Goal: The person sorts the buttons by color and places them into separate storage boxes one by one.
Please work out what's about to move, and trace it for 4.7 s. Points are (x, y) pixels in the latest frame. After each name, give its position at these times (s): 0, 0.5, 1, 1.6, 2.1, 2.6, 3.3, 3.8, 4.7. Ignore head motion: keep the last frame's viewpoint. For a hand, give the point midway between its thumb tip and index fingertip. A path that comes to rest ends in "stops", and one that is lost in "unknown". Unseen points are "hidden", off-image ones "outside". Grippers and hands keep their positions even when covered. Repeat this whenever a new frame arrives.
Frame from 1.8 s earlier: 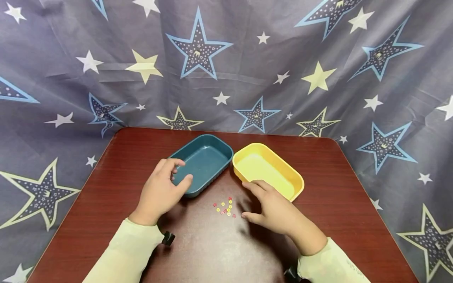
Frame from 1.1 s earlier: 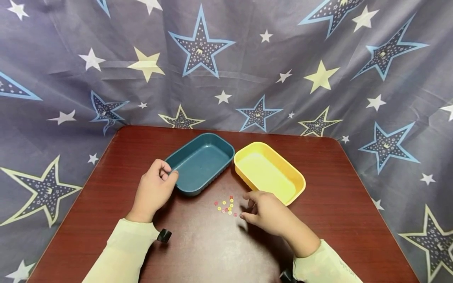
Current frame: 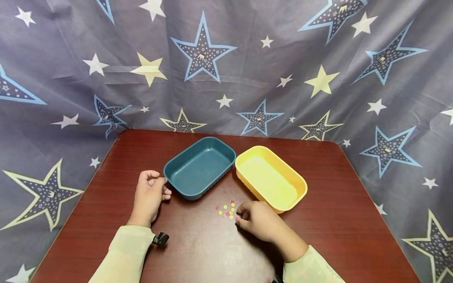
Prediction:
small red button: hidden hidden hidden hidden hidden hidden (234, 219) (233, 218) (230, 203)
left hand: (159, 176) (161, 178) (166, 181) stops
right hand: (233, 217) (232, 216) (233, 219) (235, 220) (235, 221) (235, 221) (234, 219) (233, 219) (226, 200)

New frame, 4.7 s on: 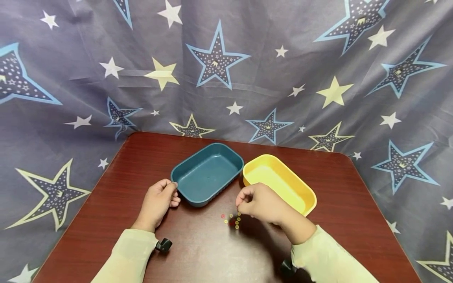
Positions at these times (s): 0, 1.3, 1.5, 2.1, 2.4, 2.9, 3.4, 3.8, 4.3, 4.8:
small red button: (239, 211) (221, 166) (220, 166) hidden hidden hidden (220, 175) stops
right hand: (234, 208) (217, 165) (216, 165) (217, 166) (216, 167) (217, 175) (221, 190) (225, 203) (231, 219) (236, 225)

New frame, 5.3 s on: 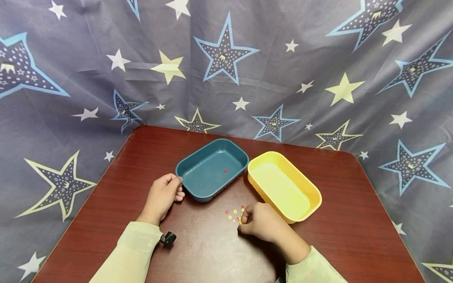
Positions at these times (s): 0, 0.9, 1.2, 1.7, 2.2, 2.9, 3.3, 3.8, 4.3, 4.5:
small yellow button: hidden hidden hidden hidden hidden (248, 211) (261, 198) (274, 185) (278, 180) (277, 178)
right hand: (239, 226) (238, 224) (237, 224) (238, 225) (239, 224) (249, 212) (261, 198) (272, 185) (275, 180) (274, 179)

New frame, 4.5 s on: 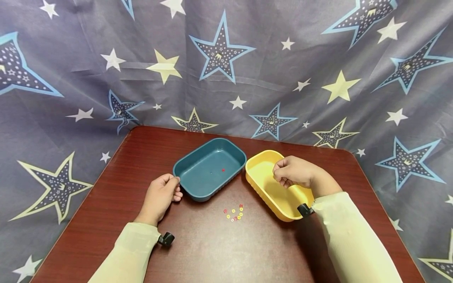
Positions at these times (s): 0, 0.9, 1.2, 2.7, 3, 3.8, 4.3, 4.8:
right hand: (272, 178) (271, 179) (271, 181) (270, 183) (269, 182) (263, 183) (259, 190) (249, 196)

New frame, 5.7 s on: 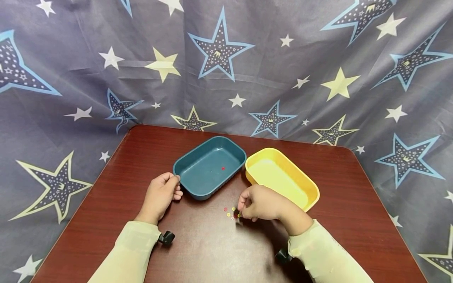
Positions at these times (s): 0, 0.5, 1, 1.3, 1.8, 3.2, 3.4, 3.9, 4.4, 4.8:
small red button: (236, 216) (236, 216) (236, 216) (236, 216) (236, 216) (237, 217) (236, 216) (237, 204) (240, 180) (234, 166)
right hand: (238, 213) (235, 217) (235, 216) (235, 217) (235, 218) (237, 217) (236, 216) (237, 203) (239, 180) (232, 165)

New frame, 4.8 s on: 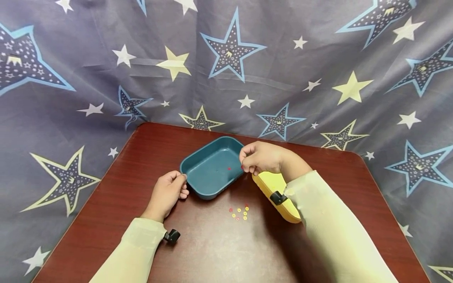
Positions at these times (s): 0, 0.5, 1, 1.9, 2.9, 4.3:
right hand: (241, 166) (234, 159) (233, 160) (236, 168) (241, 195) (245, 218)

